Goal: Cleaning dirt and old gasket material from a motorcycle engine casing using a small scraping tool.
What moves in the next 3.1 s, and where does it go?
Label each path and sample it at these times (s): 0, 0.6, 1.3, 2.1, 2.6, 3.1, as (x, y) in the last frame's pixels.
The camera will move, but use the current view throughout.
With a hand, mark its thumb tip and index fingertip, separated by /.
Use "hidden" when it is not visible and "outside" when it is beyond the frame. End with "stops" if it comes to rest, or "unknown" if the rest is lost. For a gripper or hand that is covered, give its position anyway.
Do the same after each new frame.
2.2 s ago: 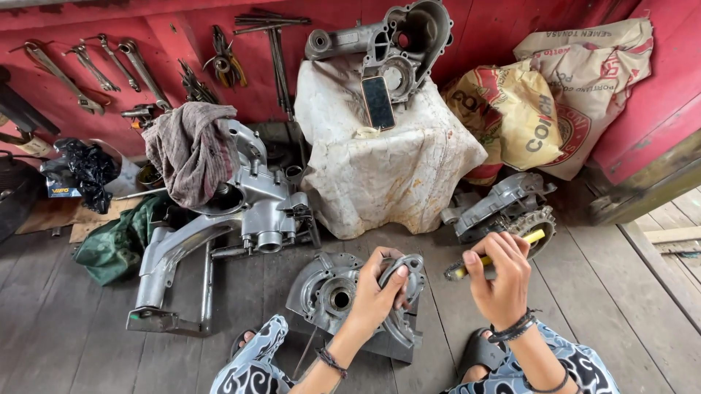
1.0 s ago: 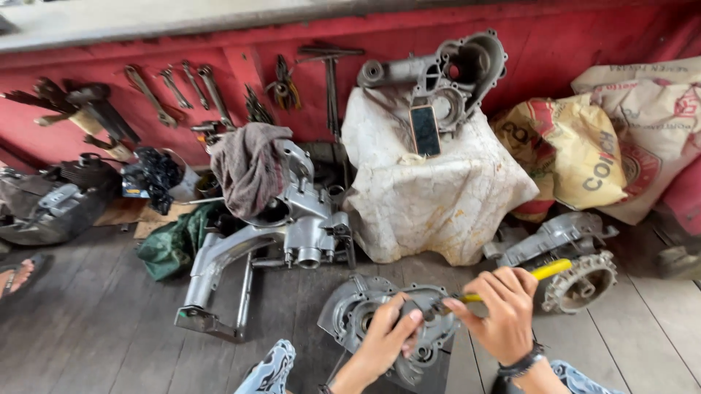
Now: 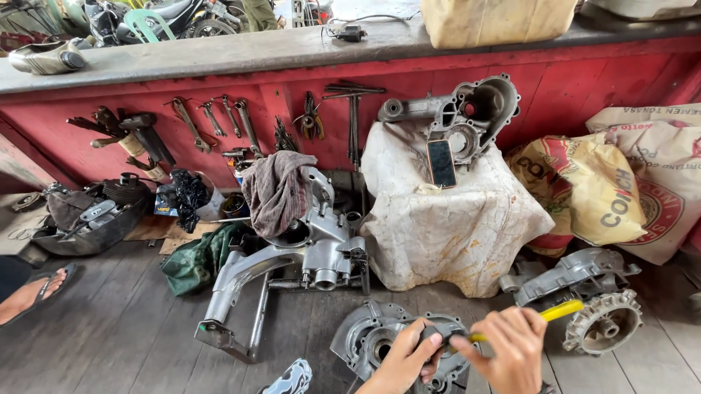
curved metal brake shoe: (428, 348) (432, 357) (448, 356) (440, 346) (434, 303) (436, 306)
yellow-handled wire brush: (515, 325) (542, 317) (544, 336) (567, 316) (528, 306) (494, 317)
left hand: (439, 331)/(434, 344) (444, 339)/(449, 344) (459, 338)/(452, 349) (454, 330)/(454, 339) (456, 310)/(452, 292) (458, 318)/(438, 303)
right hand: (448, 338)/(470, 335) (479, 319)/(498, 325) (486, 327)/(494, 336) (551, 300)/(547, 297) (520, 301)/(519, 286) (471, 313)/(466, 301)

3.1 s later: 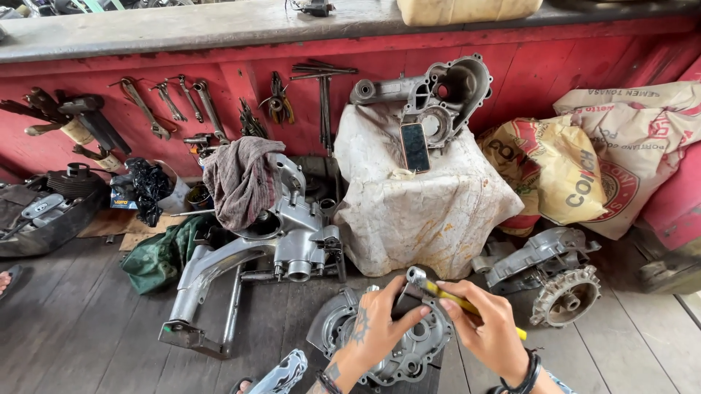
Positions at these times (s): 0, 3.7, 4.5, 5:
curved metal brake shoe: (409, 295) (403, 286) (399, 311) (391, 307)
yellow-handled wire brush: (466, 305) (502, 271) (467, 283) (451, 282)
left hand: (431, 307)/(411, 292) (417, 294)/(421, 281) (423, 312)/(414, 309) (406, 312)/(400, 306)
right hand: (443, 302)/(438, 290) (476, 280)/(507, 280) (443, 280)/(462, 295) (419, 283)/(446, 297)

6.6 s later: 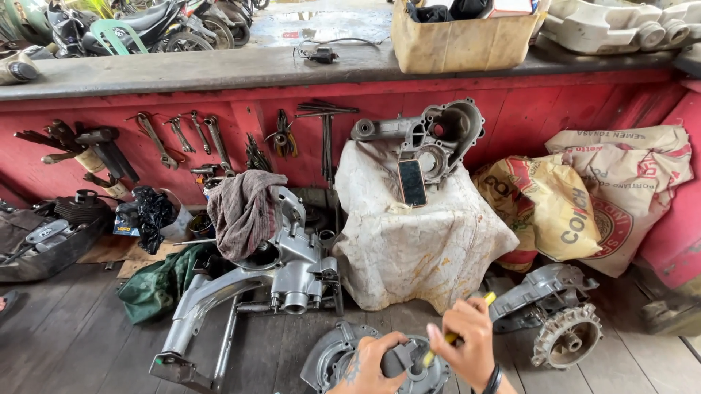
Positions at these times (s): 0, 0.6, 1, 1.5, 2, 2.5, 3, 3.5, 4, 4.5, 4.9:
yellow-handled wire brush: (456, 332) (464, 323) (460, 330) (459, 332) (458, 331) (462, 330) (469, 320) (473, 317) (470, 319) (468, 319) (463, 327)
left hand: (411, 369)/(411, 351) (412, 369)/(413, 350) (406, 360)/(413, 349) (410, 360)/(413, 352) (407, 365)/(413, 345) (405, 365)/(411, 344) (407, 361)/(409, 337) (406, 355)/(406, 341) (414, 364)/(415, 340) (409, 366)/(412, 338) (406, 363)/(413, 335)
right hand: (431, 322)/(449, 344) (440, 309)/(460, 334) (434, 319)/(455, 342) (432, 318)/(456, 344) (432, 321)/(446, 341) (435, 321)/(449, 340) (442, 306)/(462, 330) (450, 302)/(471, 329) (445, 302)/(468, 330) (442, 306)/(461, 330) (435, 316)/(447, 339)

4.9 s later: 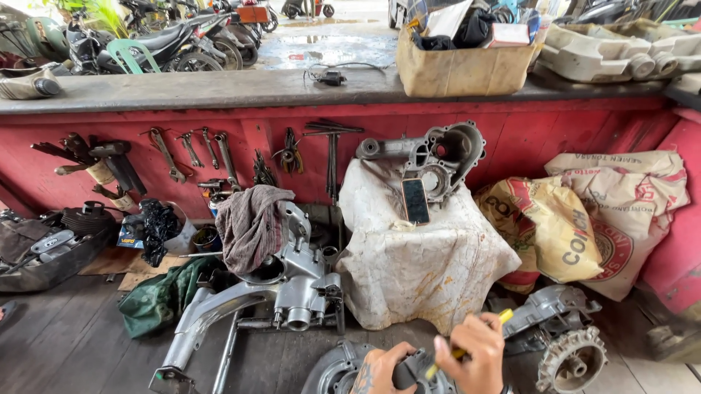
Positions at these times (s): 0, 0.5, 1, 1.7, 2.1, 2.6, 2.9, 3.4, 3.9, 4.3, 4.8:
yellow-handled wire brush: (467, 346) (466, 348) (467, 342) (461, 351) (476, 341) (471, 340) (473, 341) (469, 344) (462, 344) (464, 334) (449, 339)
left hand: (410, 384)/(417, 355) (414, 383)/(417, 360) (408, 368)/(412, 361) (408, 377)/(412, 365) (417, 380)/(414, 368) (413, 384)/(414, 360) (416, 380)/(415, 363) (419, 368)/(420, 365) (420, 365)/(413, 364) (420, 355)/(411, 356) (415, 370)/(406, 348)
right hand: (440, 334)/(451, 358) (439, 337)/(452, 357) (440, 328)/(456, 350) (431, 339)/(452, 361) (448, 327)/(468, 352) (443, 330)/(457, 351) (446, 325)/(468, 352) (444, 328)/(462, 350) (437, 331)/(449, 354) (435, 324)/(447, 343) (422, 327)/(437, 347)

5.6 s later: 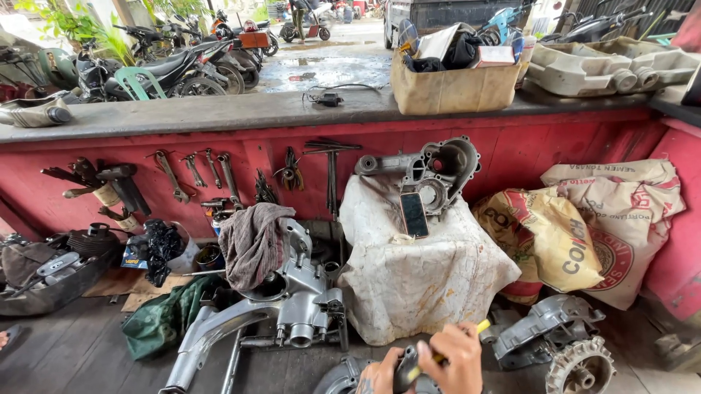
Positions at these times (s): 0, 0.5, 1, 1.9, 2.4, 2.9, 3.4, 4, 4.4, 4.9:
curved metal brake shoe: (404, 371) (406, 370) (407, 371) (405, 369) (388, 353) (385, 359) (396, 371) (402, 374) stops
yellow-handled wire brush: (446, 352) (449, 356) (454, 347) (473, 332) (473, 338) (468, 336) (464, 337) (454, 345) (462, 340) (457, 344)
left hand: (415, 376)/(408, 357) (416, 364)/(410, 363) (418, 378)/(412, 357) (426, 370)/(414, 358) (393, 347)/(394, 342) (386, 332)/(401, 335) (401, 341)/(421, 348) (404, 349)/(419, 362) (407, 349)/(419, 359) (402, 347)/(413, 358)
right hand: (422, 339)/(438, 361) (423, 344)/(437, 364) (429, 333)/(446, 357) (452, 316)/(468, 341) (451, 325)/(469, 350) (439, 337)/(458, 349) (426, 349)/(458, 348) (415, 366)/(443, 359) (417, 365)/(449, 355) (413, 370)/(443, 359)

